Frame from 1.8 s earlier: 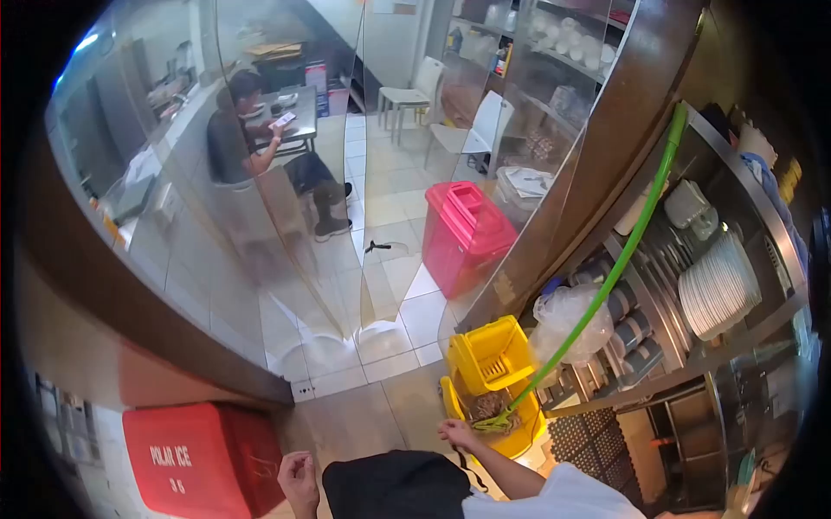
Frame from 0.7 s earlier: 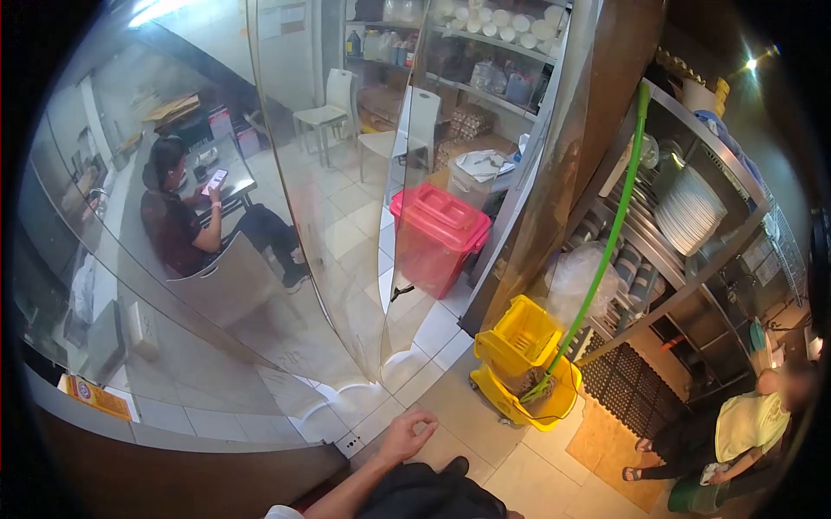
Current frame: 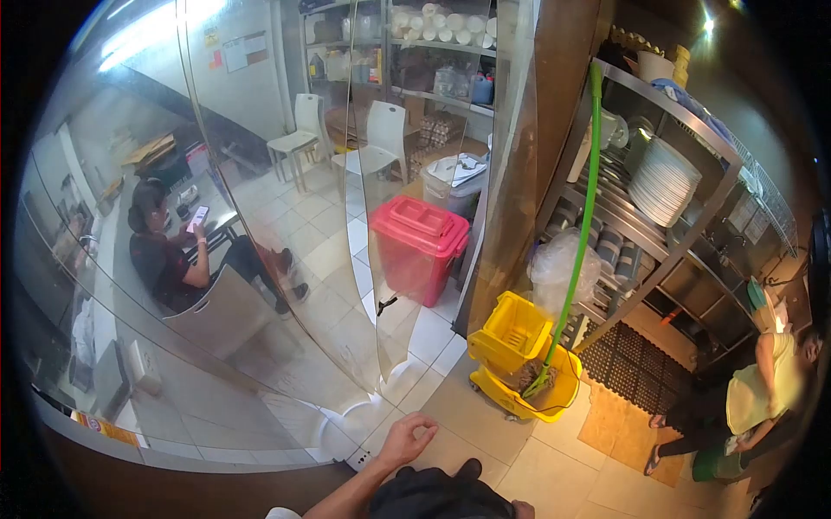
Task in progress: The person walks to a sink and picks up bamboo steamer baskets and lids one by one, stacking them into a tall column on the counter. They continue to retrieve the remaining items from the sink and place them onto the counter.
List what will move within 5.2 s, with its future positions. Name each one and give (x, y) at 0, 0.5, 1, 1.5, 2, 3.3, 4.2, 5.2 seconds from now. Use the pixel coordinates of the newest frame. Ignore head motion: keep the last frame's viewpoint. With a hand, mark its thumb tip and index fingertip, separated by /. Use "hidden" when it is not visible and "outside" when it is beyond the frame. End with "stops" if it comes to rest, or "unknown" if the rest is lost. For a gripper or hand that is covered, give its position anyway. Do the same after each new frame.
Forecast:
left hand: (434, 428)/(433, 426) (439, 435)/(438, 433) (441, 436)/(439, 434) (532, 427)/(530, 426) (648, 427)/(647, 426) (667, 338)/(665, 339) (696, 315)/(695, 317) (681, 279)/(679, 280)
right hand: (509, 502)/(506, 509) (506, 506)/(504, 508) (516, 509)/(512, 512) outside (613, 513)/(607, 516) (695, 401)/(692, 403) (706, 370)/(703, 373) (710, 342)/(707, 347)

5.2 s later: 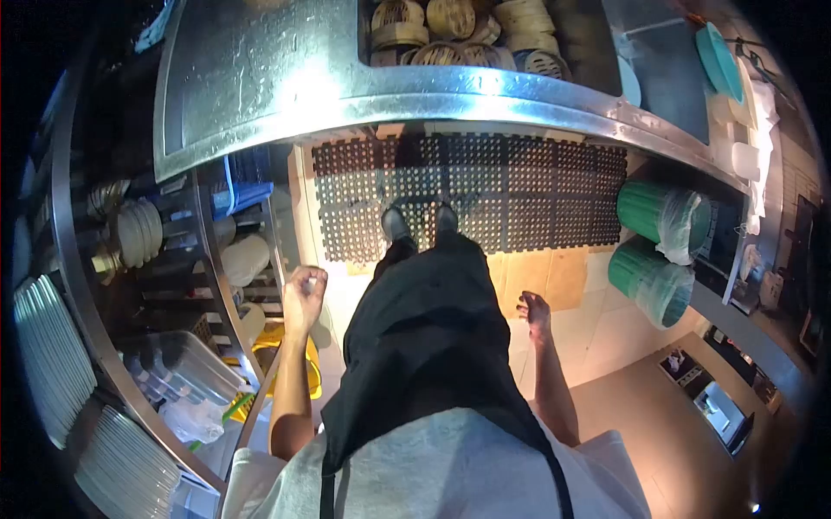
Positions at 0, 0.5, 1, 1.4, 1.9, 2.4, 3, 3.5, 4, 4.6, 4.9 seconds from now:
left hand: (323, 276)/(320, 276) (292, 224)/(292, 225) (282, 234)/(288, 242) (196, 130)/(201, 132) outside outside outside (656, 76)/(645, 53) (464, 408)/(444, 408) (451, 452)/(448, 448) (473, 452)/(473, 450)
right hand: (525, 292)/(522, 292) (530, 256)/(527, 259) outside outside (417, 8)/(418, 4) (435, 1)/outside (509, 22)/(508, 22) (669, 99)/(659, 93) (448, 302)/(441, 294) (420, 346)/(430, 348) (353, 454)/(354, 447)

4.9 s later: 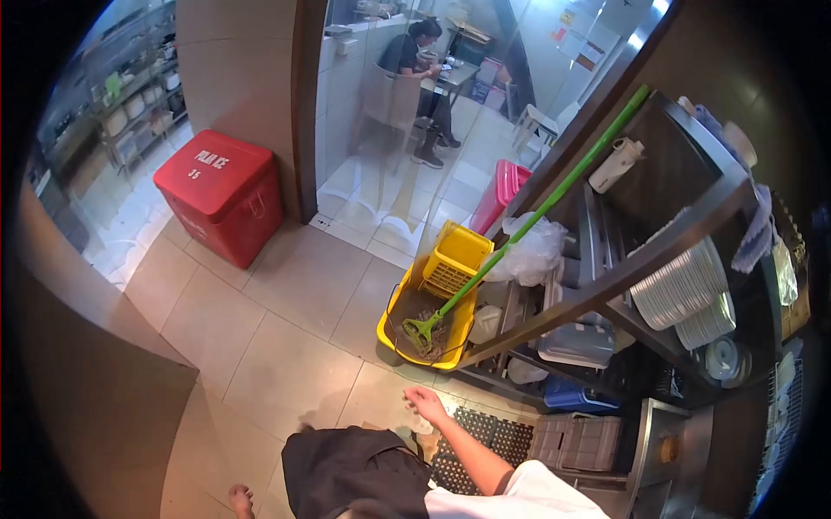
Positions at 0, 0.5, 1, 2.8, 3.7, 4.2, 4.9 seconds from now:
left hand: (241, 485)/(242, 484) (210, 314)/(210, 322) (291, 175)/(290, 182) (263, 173)/(262, 180) (253, 181)/(254, 188) (253, 175)/(255, 182) (249, 184)/(251, 190)
right hand: (406, 392)/(403, 394) (362, 357)/(361, 361) (300, 177)/(299, 181) (260, 178)/(263, 181) (252, 180)/(254, 185) (253, 182)/(254, 186) (251, 190)/(251, 194)

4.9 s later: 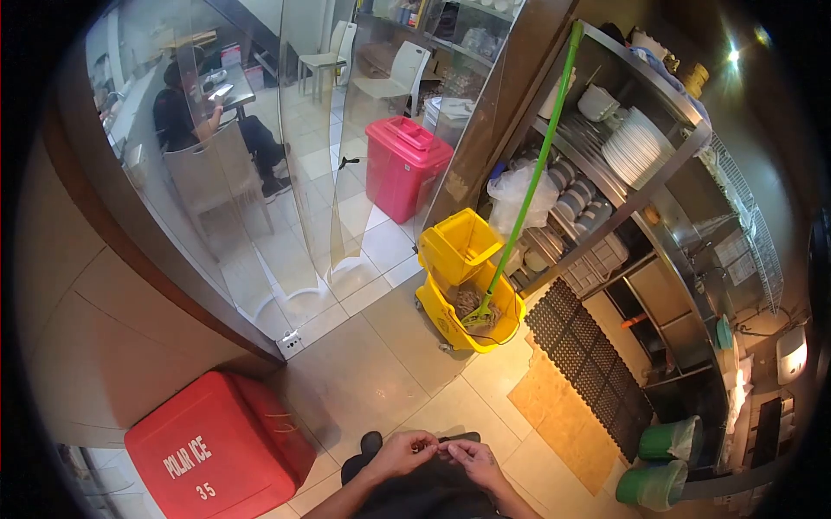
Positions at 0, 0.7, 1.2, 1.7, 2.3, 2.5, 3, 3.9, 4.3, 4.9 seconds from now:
bamboo steamer basket: hidden hidden hidden hidden (652, 257) (652, 257) (652, 257) (653, 256) (655, 257) (655, 233)
left hand: (435, 449)/(435, 446) (520, 418)/(518, 418) (584, 379)/(579, 379) (625, 318)/(621, 318) (673, 258)/(673, 249) (670, 242)/(669, 230) (657, 222)/(657, 214) (655, 217)/(654, 211) (660, 223)/(660, 214) (655, 217)/(655, 212)
right hand: (450, 446)/(440, 447) (531, 421)/(517, 419) (631, 397)/(622, 396) (658, 350)/(651, 350) (680, 313)/(675, 314) (689, 295)/(684, 295) (685, 274)/(682, 275) (656, 250)/(658, 253) (665, 254)/(663, 254) (668, 231)/(667, 236)

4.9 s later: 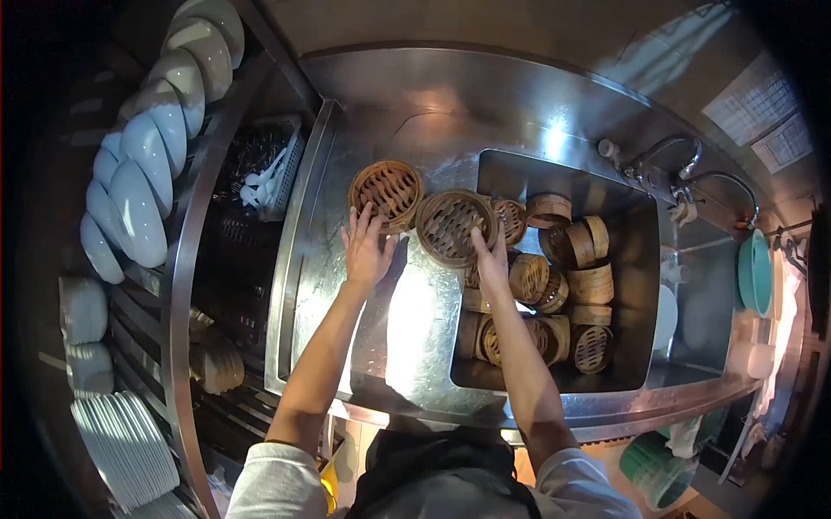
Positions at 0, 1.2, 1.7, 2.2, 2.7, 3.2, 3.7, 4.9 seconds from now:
bamboo steamer basket: (456, 228) (438, 211) (359, 191) (356, 199) (366, 195) (341, 188) (353, 198) (363, 214)
left hand: (393, 240)/(384, 220) (355, 333)/(329, 312) (317, 204)/(324, 209) (315, 197)/(322, 211) (278, 204)/(297, 201) (311, 193)/(315, 192) (326, 204)/(318, 209) (307, 378)/(287, 365)
right hand: (478, 232)/(499, 220) (472, 197)/(486, 198) (382, 178)/(400, 181) (374, 192)/(390, 196) (361, 159)/(358, 155) (347, 171)/(355, 151) (374, 177)/(375, 154) (496, 235)/(498, 227)

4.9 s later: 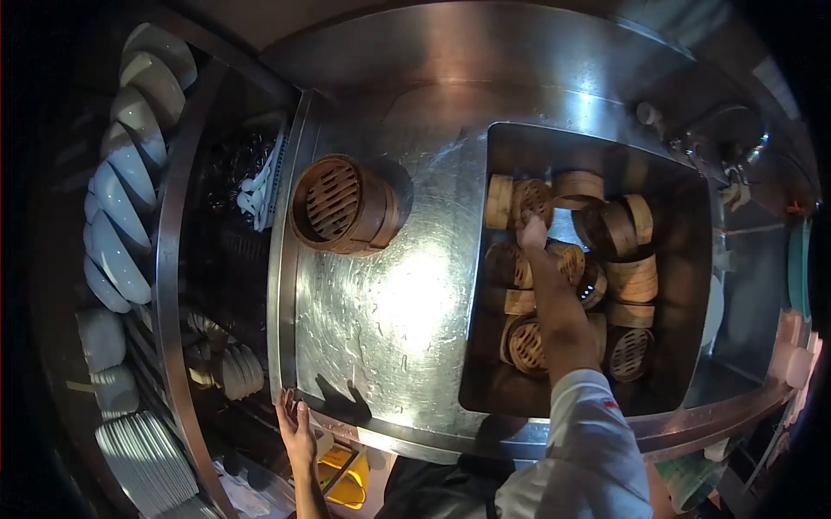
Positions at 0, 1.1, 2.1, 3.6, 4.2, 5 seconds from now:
bamboo steamer basket: (532, 204) (277, 181) (337, 193) (309, 197) (316, 193) (317, 197)
left hand: (301, 405)/(283, 389) (224, 205)/(242, 199) (261, 206)/(281, 211) (282, 225)/(282, 236) (283, 199)/(295, 200) (246, 254)/(233, 235)
right hand: (522, 222)/(523, 212) (287, 170)/(316, 137) (311, 162)/(302, 149) (314, 152)/(328, 133) (375, 136)/(382, 134) (571, 276)/(570, 272)

